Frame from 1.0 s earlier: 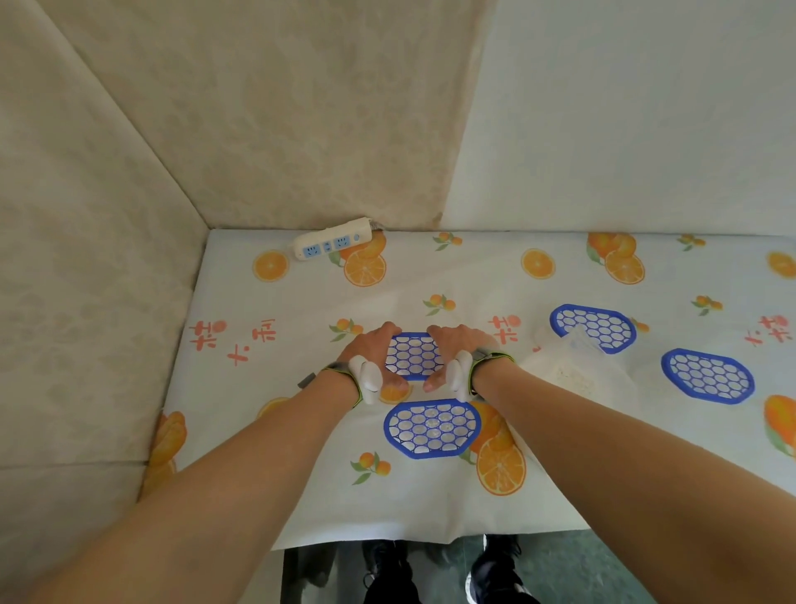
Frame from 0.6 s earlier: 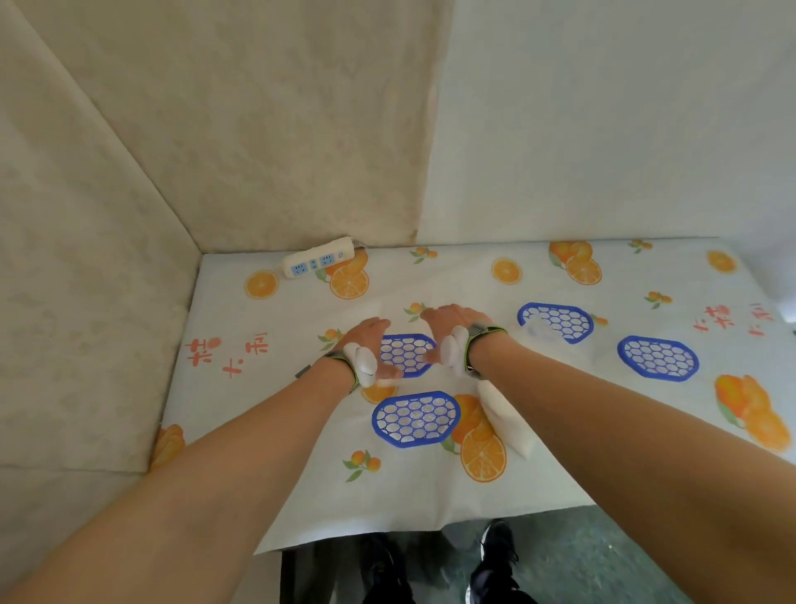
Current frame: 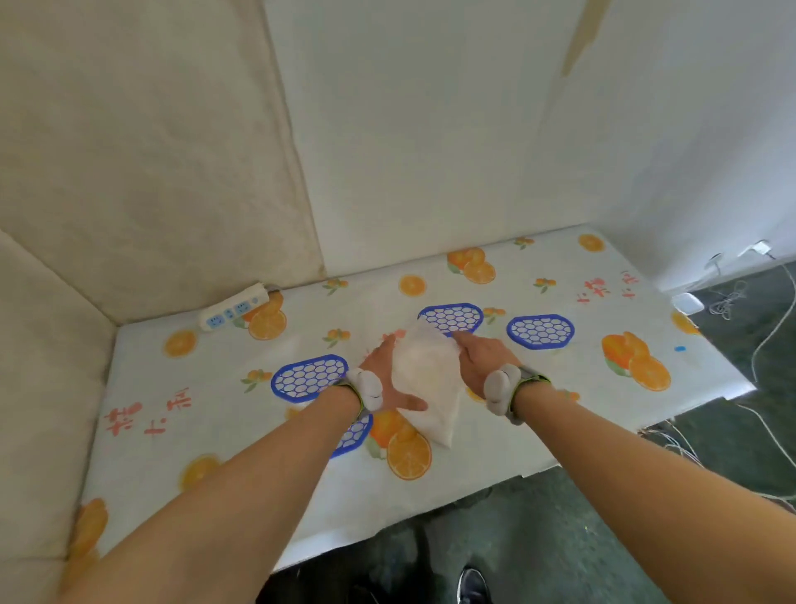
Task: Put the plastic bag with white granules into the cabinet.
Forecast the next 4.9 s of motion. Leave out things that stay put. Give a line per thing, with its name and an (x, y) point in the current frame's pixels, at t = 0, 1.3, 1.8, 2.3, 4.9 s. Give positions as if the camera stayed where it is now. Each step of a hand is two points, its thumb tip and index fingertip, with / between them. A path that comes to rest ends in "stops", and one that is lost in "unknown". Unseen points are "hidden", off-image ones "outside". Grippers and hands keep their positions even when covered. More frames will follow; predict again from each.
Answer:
plastic bag with white granules: (428, 380) (443, 377) (354, 499) outside (264, 529)
left hand: (426, 406)/(398, 333) (451, 356)/(429, 349) (340, 490)/(332, 473) outside unknown
right hand: (463, 348)/(456, 339) (429, 427)/(460, 376) outside/(377, 527) outside (269, 569)/(287, 528)

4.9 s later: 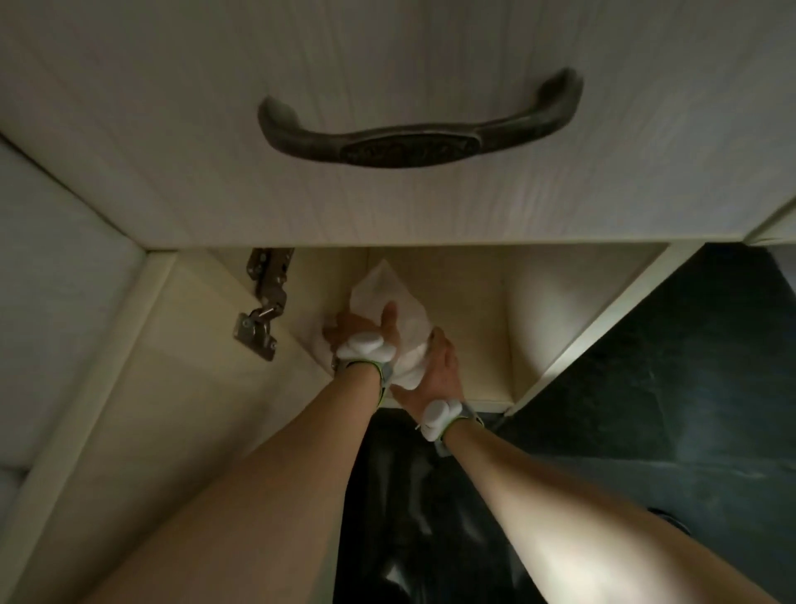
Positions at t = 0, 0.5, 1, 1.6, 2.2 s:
plastic bag with white granules: (393, 321) (382, 306) (392, 308) (435, 358) (435, 358)
light wooden cabinet door: (187, 405) (187, 405) (187, 405) (187, 405) (293, 446)
right hand: (391, 381)/(432, 333) (389, 346)/(403, 338) (390, 376)/(407, 345) outside outside

